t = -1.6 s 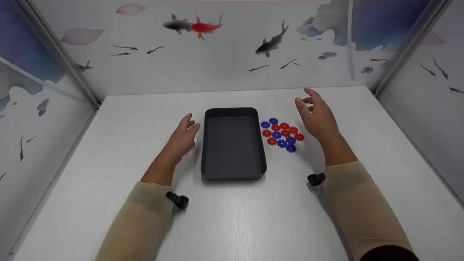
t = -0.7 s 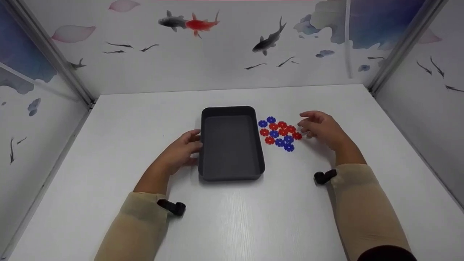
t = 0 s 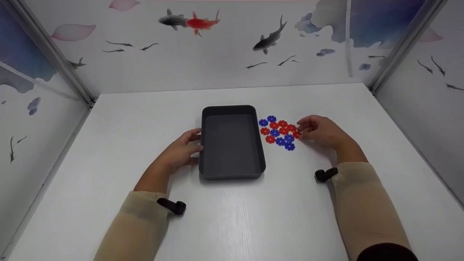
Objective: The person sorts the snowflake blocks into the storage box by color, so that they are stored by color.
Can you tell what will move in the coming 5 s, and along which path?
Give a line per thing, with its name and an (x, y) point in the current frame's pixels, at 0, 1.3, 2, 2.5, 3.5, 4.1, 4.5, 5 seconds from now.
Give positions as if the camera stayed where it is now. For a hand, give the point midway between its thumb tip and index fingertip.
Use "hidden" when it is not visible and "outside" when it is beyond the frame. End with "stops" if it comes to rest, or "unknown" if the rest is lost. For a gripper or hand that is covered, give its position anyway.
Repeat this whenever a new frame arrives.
red snowflake block: (297, 134) (300, 135) (271, 116) (237, 105) (213, 117) stops
right hand: (301, 132) (302, 134) (276, 112) (242, 101) (220, 114) (219, 116) (218, 112) (234, 92)

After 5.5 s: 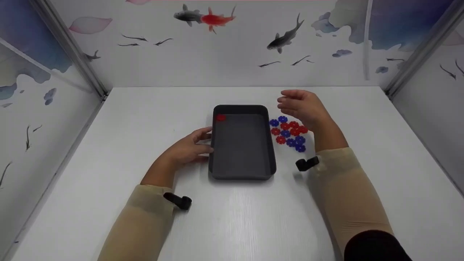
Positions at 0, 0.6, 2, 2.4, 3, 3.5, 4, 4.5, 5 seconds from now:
red snowflake block: (303, 130) (303, 130) (303, 129) (307, 128) (287, 112) (255, 108) (234, 107) (233, 113) (232, 117)
right hand: (284, 98) (305, 112) (306, 128) (307, 128) (292, 110) (259, 107) (240, 105) (239, 110) (240, 112)

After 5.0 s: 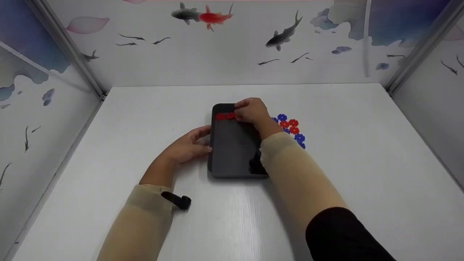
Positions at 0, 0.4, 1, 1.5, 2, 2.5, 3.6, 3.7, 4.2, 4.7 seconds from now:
red snowflake block: (294, 123) (294, 123) (294, 123) (294, 123) (294, 123) (295, 122) (299, 122) (301, 120) (288, 108) (253, 106)
right hand: (239, 111) (241, 100) (283, 99) (300, 111) (299, 120) (299, 121) (301, 121) (302, 120) (294, 105) (260, 101)

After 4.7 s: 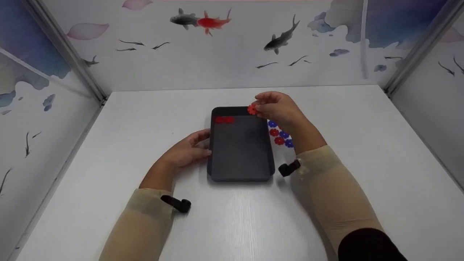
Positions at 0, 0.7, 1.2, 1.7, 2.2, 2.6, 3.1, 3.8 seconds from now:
red snowflake block: (252, 109) (236, 111) (239, 118) stops
right hand: (259, 104) (242, 105) (244, 111) (246, 111) (250, 104) (281, 112) (298, 121) (295, 128)

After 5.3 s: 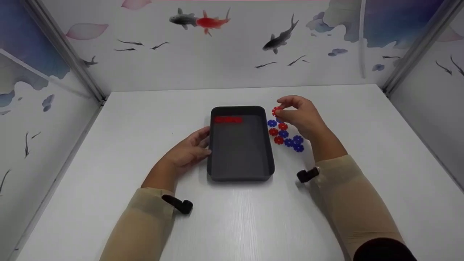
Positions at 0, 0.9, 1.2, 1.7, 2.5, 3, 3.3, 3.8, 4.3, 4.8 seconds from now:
red snowflake block: (277, 112) (248, 115) (248, 117) stops
right hand: (280, 109) (250, 109) (251, 110) (251, 110) (258, 104) (282, 111) (285, 113) (285, 122) stops

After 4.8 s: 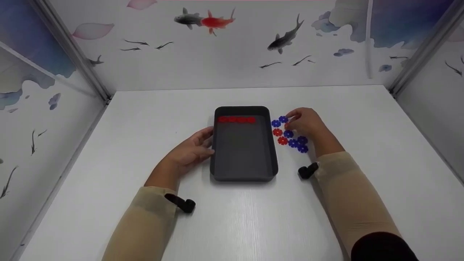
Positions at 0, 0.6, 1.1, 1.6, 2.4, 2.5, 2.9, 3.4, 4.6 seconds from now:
red snowflake block: (289, 125) (281, 118) (246, 113) (224, 115) (222, 127) stops
right hand: (289, 123) (285, 111) (250, 107) (227, 110) (229, 120) (229, 119) (228, 116) (240, 99) (282, 127)

